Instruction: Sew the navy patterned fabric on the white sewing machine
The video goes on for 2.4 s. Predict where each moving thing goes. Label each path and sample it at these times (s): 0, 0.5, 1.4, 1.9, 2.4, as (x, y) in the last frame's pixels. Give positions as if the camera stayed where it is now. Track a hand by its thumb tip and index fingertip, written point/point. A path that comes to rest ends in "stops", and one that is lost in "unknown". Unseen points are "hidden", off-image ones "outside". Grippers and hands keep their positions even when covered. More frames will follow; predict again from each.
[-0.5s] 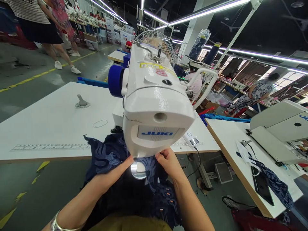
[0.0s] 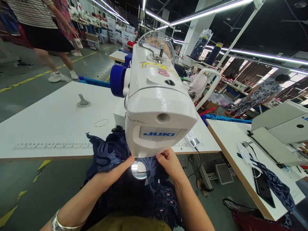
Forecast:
navy patterned fabric: (131, 186) (128, 188) (117, 194) (121, 196) (129, 197)
left hand: (130, 158)/(129, 150) (133, 155)/(132, 144) (110, 163)/(116, 170) (111, 167)/(112, 180) (129, 188)/(124, 205)
right hand: (156, 155)/(156, 152) (155, 155)/(153, 151) (151, 156)/(150, 147) (158, 174)/(157, 175) (165, 189)/(159, 182)

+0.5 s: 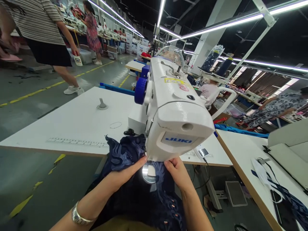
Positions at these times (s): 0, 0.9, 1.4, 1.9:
navy patterned fabric: (139, 189) (128, 194) (132, 196) (138, 200)
left hand: (145, 157)/(143, 147) (124, 163)/(128, 170) (125, 166)/(124, 179) (139, 190)/(133, 206)
right hand: (164, 160)/(162, 156) (162, 160)/(160, 151) (167, 180)/(166, 180) (172, 197)/(167, 189)

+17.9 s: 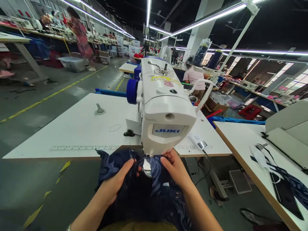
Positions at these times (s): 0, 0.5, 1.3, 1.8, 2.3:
navy patterned fabric: (143, 189) (140, 194) (145, 197) (147, 197) (139, 192)
left hand: (135, 158)/(137, 161) (125, 162)/(133, 162) (145, 196)/(143, 205) (144, 211)/(139, 219) (121, 167)/(121, 166)
right hand: (162, 158)/(162, 155) (183, 203)/(175, 199) (155, 192)/(151, 193) (161, 186)/(156, 194) (159, 173)/(156, 173)

